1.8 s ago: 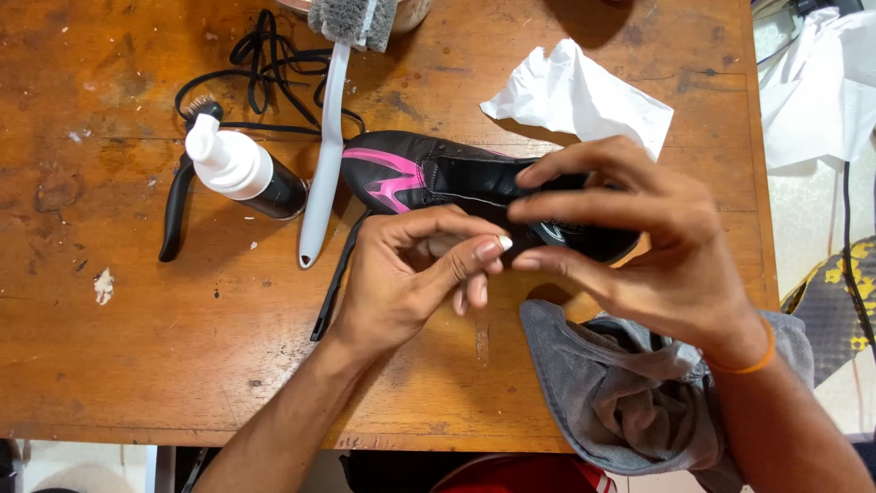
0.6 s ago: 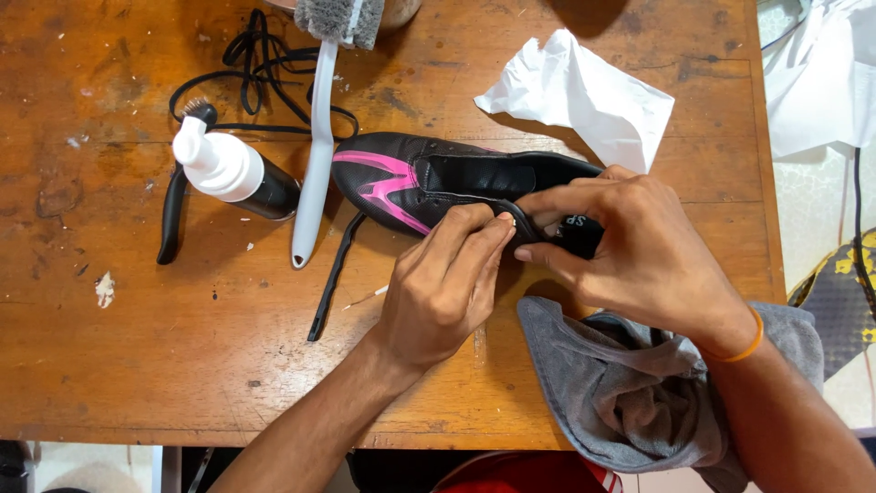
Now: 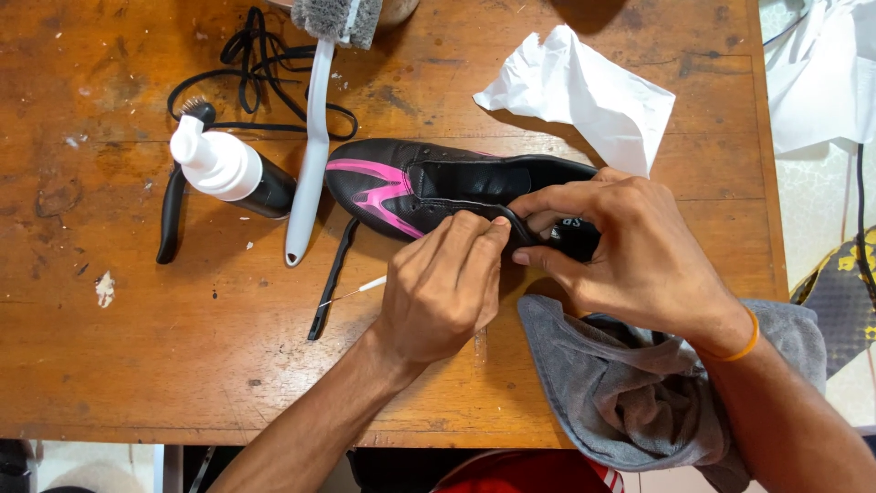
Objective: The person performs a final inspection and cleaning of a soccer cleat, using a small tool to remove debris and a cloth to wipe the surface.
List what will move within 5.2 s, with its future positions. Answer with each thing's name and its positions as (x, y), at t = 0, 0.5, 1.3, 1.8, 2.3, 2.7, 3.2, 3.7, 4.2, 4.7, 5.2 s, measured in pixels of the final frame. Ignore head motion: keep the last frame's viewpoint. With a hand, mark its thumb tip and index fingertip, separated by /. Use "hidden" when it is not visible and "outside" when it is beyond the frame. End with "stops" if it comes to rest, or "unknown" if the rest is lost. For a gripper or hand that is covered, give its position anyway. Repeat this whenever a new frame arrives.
black and pink soccer cleat: (465, 192) (465, 189) (467, 182) (469, 182) (470, 182) (476, 184) (480, 180) (478, 183) (476, 187) stops
thin white pick tool with metal tips: (415, 267) (413, 262) (421, 263) (422, 264) (430, 259) (430, 253) (438, 246) (422, 261) (434, 271) (391, 243) (373, 238)
tiny white tissue wad: hidden hidden hidden hidden (502, 227) (497, 217) (518, 216) (494, 206) (470, 196) (446, 185) (434, 182)
left hand: (498, 227)/(503, 229) (492, 217)/(486, 245) (490, 211)/(488, 236) (493, 217)/(496, 219) (496, 229)/(497, 233) (491, 221)/(492, 216) (507, 220)/(509, 215) (513, 222)/(518, 218) (510, 224)/(508, 251) (439, 188)/(442, 189) (424, 183)/(427, 185)
right hand: (515, 253)/(509, 214) (519, 244)/(507, 210) (524, 244)/(509, 206) (530, 238)/(514, 198) (512, 257)/(516, 214) (540, 245)/(531, 207) (538, 234)/(528, 199) (532, 238)/(520, 207) (533, 244)/(521, 210) (530, 243)/(512, 196) (543, 183)/(542, 169)

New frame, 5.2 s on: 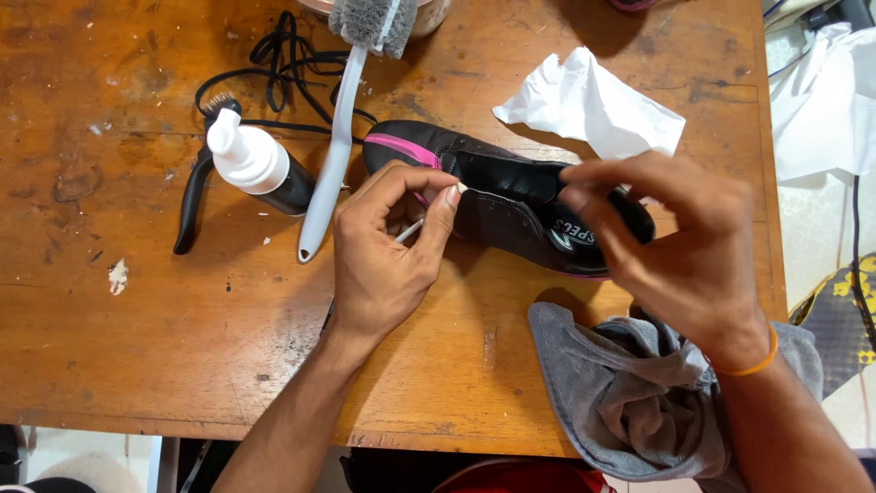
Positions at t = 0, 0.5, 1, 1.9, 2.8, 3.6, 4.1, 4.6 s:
black and pink soccer cleat: (504, 197) (507, 195) (539, 220) (531, 285) (530, 280) (525, 280) (518, 274) (519, 275)
thin white pick tool with metal tips: (400, 238) (404, 245) (404, 251) (431, 289) (423, 249) (401, 266) (413, 266) (409, 254)
tiny white tissue wad: (461, 188) (473, 198) (480, 210) (513, 289) (510, 222) hidden hidden hidden
left hand: (452, 188)/(455, 191) (466, 200)/(467, 196) (474, 215)/(475, 209) (512, 288)/(509, 291) (504, 227)/(504, 212) (512, 235)/(511, 229) (498, 217)/(499, 235) (509, 231)/(508, 229)
right hand: (566, 195)/(566, 181) (582, 191)/(573, 162) (642, 184)/(599, 163) (536, 193)/(569, 185) (529, 245)/(520, 230) (518, 252)/(519, 240) (510, 236)/(509, 226) (512, 239)/(513, 230)

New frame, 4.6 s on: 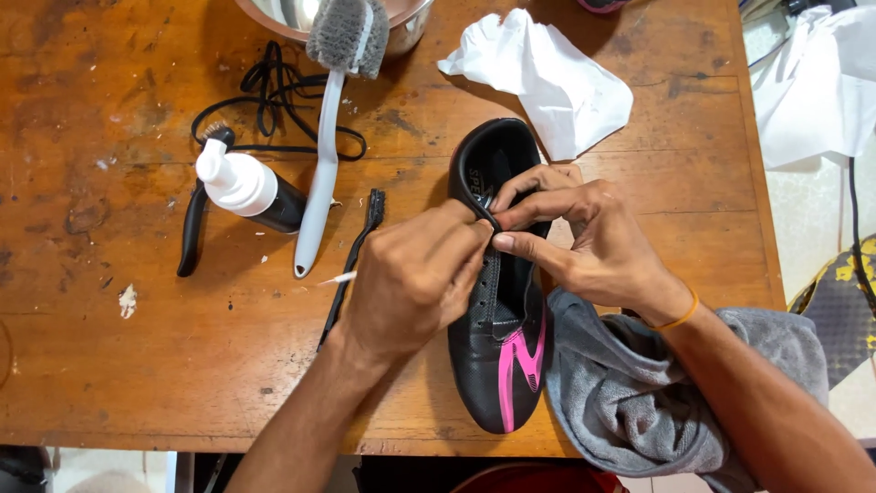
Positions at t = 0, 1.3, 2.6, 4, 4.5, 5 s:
thin white pick tool with metal tips: (390, 263) (385, 243) (399, 255) (387, 262) (380, 263) (401, 246)
tiny white tissue wad: hidden hidden hidden (474, 240) (462, 238) (494, 230)
left hand: (486, 235)/(484, 233) (485, 250)/(506, 216) (488, 244)/(494, 227) (474, 252)/(475, 216) (469, 246)/(471, 222) (495, 249)/(505, 227)
right hand: (491, 243)/(492, 234) (502, 238)/(501, 228) (505, 245)/(496, 230) (512, 233)/(502, 216) (515, 235)/(506, 214) (516, 233)/(505, 208)

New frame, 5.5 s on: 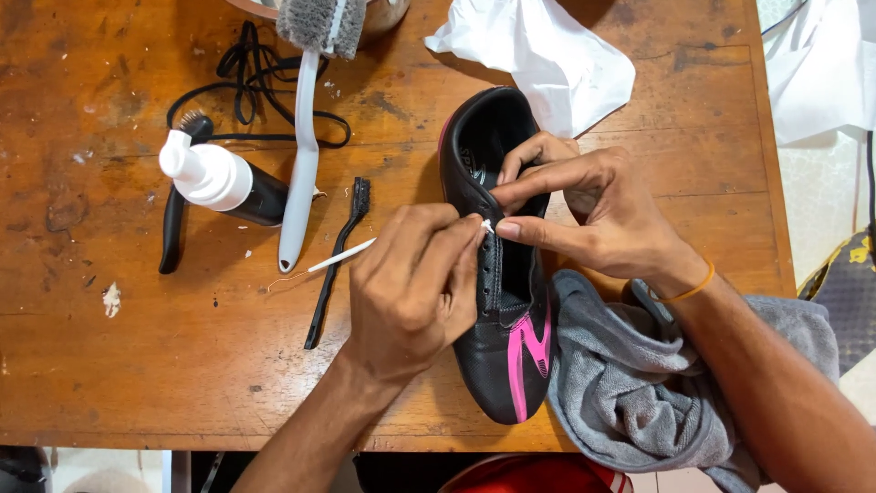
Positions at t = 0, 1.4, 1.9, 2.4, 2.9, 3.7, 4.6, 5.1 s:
thin white pick tool with metal tips: (376, 241) (341, 256) (401, 259) (411, 257) (401, 263) stops
tiny white tissue wad: (486, 226) (425, 257) stops
left hand: (474, 230)/(472, 221) (384, 242)/(383, 230) (406, 253)/(467, 230) (430, 244)/(471, 229) (427, 241)/(464, 229) (447, 246)/(464, 234) (437, 241)/(465, 226) (428, 239)/(466, 230)
right hand: (500, 231)/(491, 202) (525, 212)/(519, 191) (517, 219)/(503, 196) (515, 224)/(502, 199) (518, 220)/(506, 196) stops

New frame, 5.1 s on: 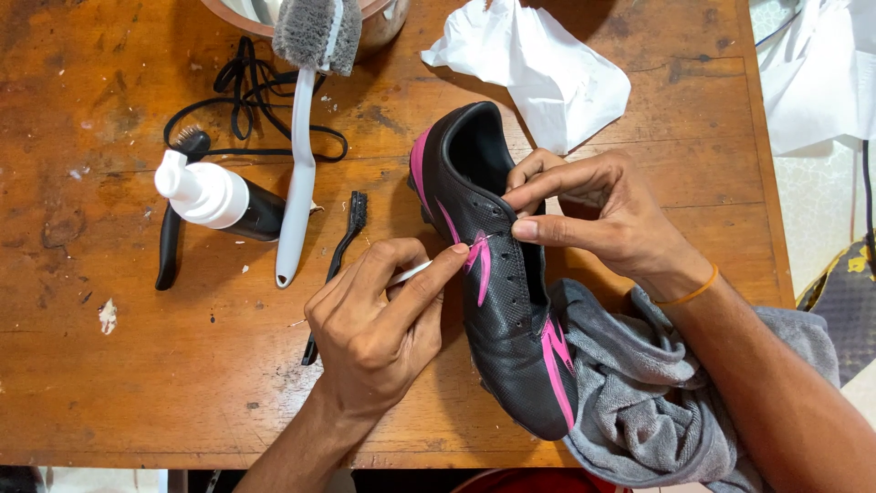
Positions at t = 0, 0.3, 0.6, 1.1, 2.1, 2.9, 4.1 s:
black and pink soccer cleat: (495, 271) (493, 271) (497, 273) (495, 271) (499, 275) (500, 276) (513, 292)
thin white pick tool with metal tips: (398, 279) (399, 279) (401, 290) (382, 270) (382, 272) (324, 283) (393, 228)
left hand: (426, 257)/(464, 248) (421, 258)/(468, 243) (451, 268)/(462, 251) (418, 238)/(444, 217) (422, 243)/(448, 225) (322, 342)/(373, 286) (485, 215)/(511, 129)
right hand: (516, 232)/(504, 208) (512, 235)/(501, 210) (512, 233)/(506, 208) (509, 225)/(481, 177) (492, 238)/(489, 209) stops

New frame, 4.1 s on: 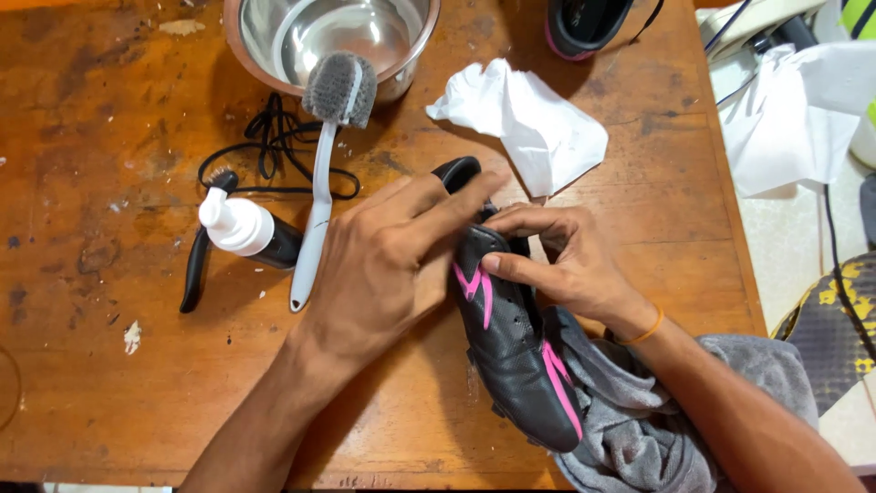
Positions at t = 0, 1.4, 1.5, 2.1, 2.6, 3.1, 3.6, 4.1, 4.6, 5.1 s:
black and pink soccer cleat: (506, 308) (490, 289) (491, 288) (491, 290) (494, 294) (483, 296) stops
thin white pick tool with metal tips: (404, 246) (380, 258) (376, 260) (375, 268) (382, 265) (382, 277) (387, 278) (388, 285) (394, 297) (390, 301)
left hand: (480, 238)/(500, 168) (417, 238)/(442, 230) (414, 239)/(442, 232) (430, 253)/(446, 236) (451, 253)/(452, 245) (430, 258)/(444, 241) (455, 260)/(451, 268) (452, 261)/(451, 257) (463, 283)/(461, 279) (465, 287)/(456, 280)
right hand: (483, 261)/(480, 235) (476, 258)/(469, 241) (477, 256)/(472, 240) (478, 256)/(474, 238) (483, 260)/(476, 243) (494, 262)/(471, 245) (496, 251)/(483, 247) (494, 246)/(494, 255) stops

